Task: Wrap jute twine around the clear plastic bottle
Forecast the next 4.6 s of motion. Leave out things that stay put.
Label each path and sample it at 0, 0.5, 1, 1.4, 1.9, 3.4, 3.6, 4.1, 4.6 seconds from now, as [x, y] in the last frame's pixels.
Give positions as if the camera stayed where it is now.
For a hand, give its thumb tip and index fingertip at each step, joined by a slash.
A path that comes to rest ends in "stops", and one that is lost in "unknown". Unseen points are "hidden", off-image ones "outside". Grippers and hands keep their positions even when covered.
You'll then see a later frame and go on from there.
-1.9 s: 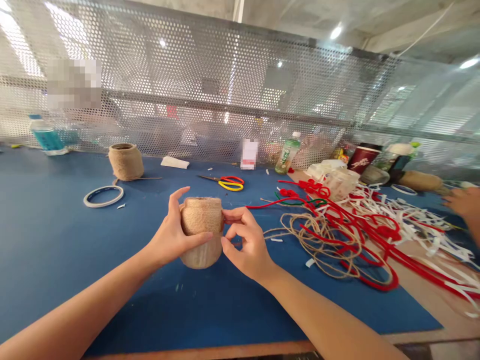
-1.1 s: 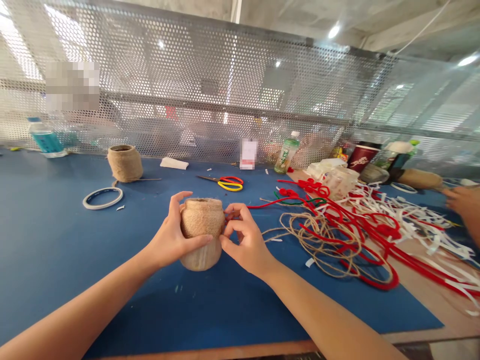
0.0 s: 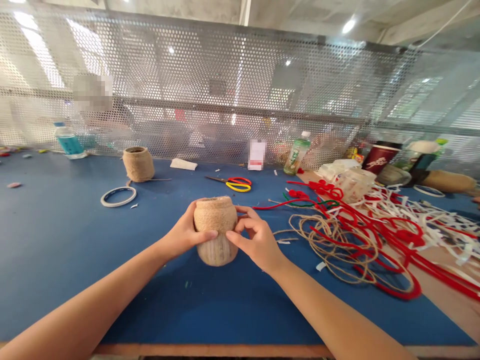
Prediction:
left hand: [219, 230]/[212, 202] [218, 218]/[211, 204] [216, 221]/[209, 202] [220, 225]/[209, 202] [216, 227]/[210, 204] [216, 230]/[204, 198] [216, 229]/[202, 197] [217, 226]/[204, 202] [220, 230]/[194, 189]
right hand: [227, 232]/[238, 241] [226, 228]/[241, 239] [227, 226]/[239, 239] [228, 228]/[240, 239] [227, 229]/[237, 240] [226, 233]/[235, 244] [226, 233]/[234, 242] [227, 232]/[234, 245] [226, 233]/[230, 246]

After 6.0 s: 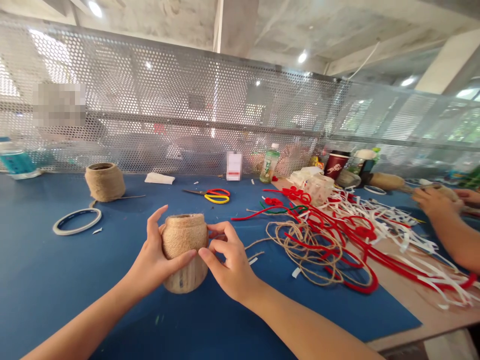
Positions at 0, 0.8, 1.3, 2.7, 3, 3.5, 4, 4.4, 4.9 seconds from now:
left hand: [195, 246]/[168, 207] [194, 244]/[169, 210] [192, 241]/[170, 212] [193, 246]/[172, 212] [193, 244]/[172, 212] [191, 243]/[173, 213] stops

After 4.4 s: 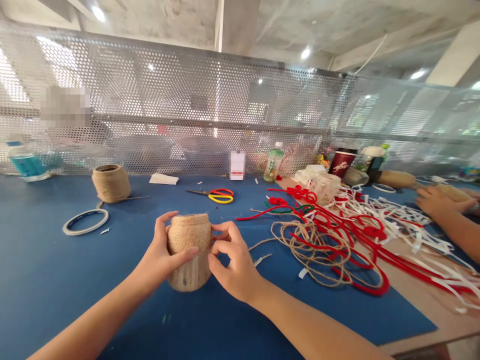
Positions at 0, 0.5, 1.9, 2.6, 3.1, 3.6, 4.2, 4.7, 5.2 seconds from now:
clear plastic bottle half wrapped in twine: [189, 252] [190, 251] [190, 251] [190, 249] [190, 248] [190, 250] [193, 248] [196, 245] [196, 243]
jute twine strand: [210, 251] [210, 248] [209, 249] [210, 243] stops
left hand: [197, 243]/[178, 214] [196, 245]/[180, 215] [199, 248]/[179, 217] [194, 242]/[179, 214] [194, 242]/[180, 215] [195, 244]/[174, 212] [194, 247]/[171, 208] [195, 247]/[182, 211] [196, 244]/[182, 209]
right hand: [210, 255]/[214, 265] [212, 250]/[214, 262] [211, 251]/[213, 261] [212, 245]/[216, 255] [213, 243]/[215, 254] [212, 243]/[219, 253] [209, 245]/[220, 255] [211, 245]/[220, 255] [212, 242]/[220, 252]

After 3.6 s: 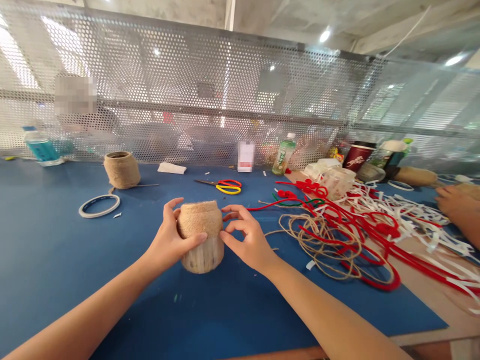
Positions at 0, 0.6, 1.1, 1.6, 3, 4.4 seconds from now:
jute twine strand: [222, 231] [223, 232] [223, 232] [224, 231] [216, 237] [217, 240]
left hand: [205, 231]/[184, 200] [205, 234]/[181, 197] [206, 235]/[192, 200] [206, 232]/[192, 198] [207, 235]/[181, 194] [212, 243]/[184, 189]
right hand: [222, 232]/[229, 242] [220, 234]/[230, 244] [222, 234]/[230, 244] [223, 230]/[230, 241] [217, 238]/[226, 247] [217, 242]/[224, 254]

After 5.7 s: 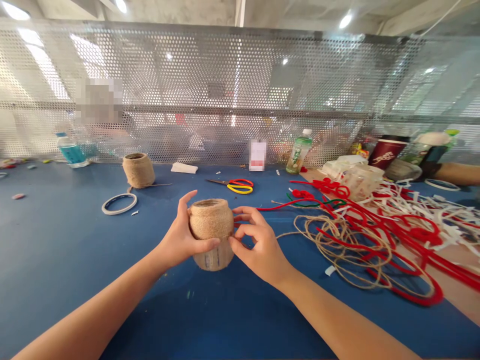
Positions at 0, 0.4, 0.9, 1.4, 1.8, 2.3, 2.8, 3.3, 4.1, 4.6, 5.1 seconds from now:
clear plastic bottle half wrapped in twine: [211, 234] [212, 234] [215, 235] [215, 235] [214, 236] [213, 236] [209, 229] [209, 230] [205, 227] [209, 230] [211, 233]
jute twine strand: [231, 236] [230, 235] [229, 236] [230, 234] [229, 236] [229, 234] [230, 227] [227, 226] [229, 223] [230, 227] [231, 229]
left hand: [219, 241]/[198, 193] [219, 238]/[195, 193] [218, 238]/[199, 195] [215, 233]/[198, 195] [221, 239]/[200, 196] [220, 235]/[198, 198] [216, 220]/[195, 200] [215, 218]/[193, 201] [207, 209]/[187, 203] [215, 218]/[193, 201] [218, 227]/[196, 202]
right hand: [231, 238]/[239, 249] [227, 236]/[241, 245] [229, 237]/[245, 246] [228, 234]/[241, 243] [227, 236]/[238, 246] [229, 235]/[238, 245] [233, 242]/[225, 237] [229, 247]/[215, 239] [235, 249]/[227, 253] [234, 228]/[233, 228] [234, 230]/[235, 238]

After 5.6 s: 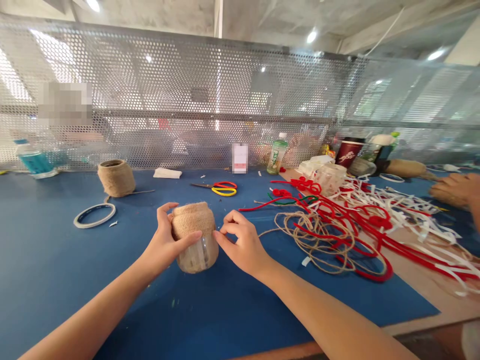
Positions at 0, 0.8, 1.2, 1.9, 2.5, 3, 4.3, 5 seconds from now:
clear plastic bottle half wrapped in twine: [195, 237] [195, 238] [196, 238] [206, 232] [201, 234] [197, 236] [197, 237] [197, 240]
left hand: [201, 229]/[179, 206] [200, 231]/[178, 206] [199, 230]/[179, 207] [199, 226]/[183, 205] [202, 232]/[171, 205] [204, 233]/[168, 199] [203, 235]/[176, 203] [205, 240]/[175, 198]
right hand: [216, 230]/[221, 242] [211, 231]/[222, 237] [213, 233]/[225, 235] [218, 223]/[228, 229] [213, 229]/[221, 234] [213, 230]/[219, 236] [214, 229]/[221, 237] [214, 233]/[230, 241]

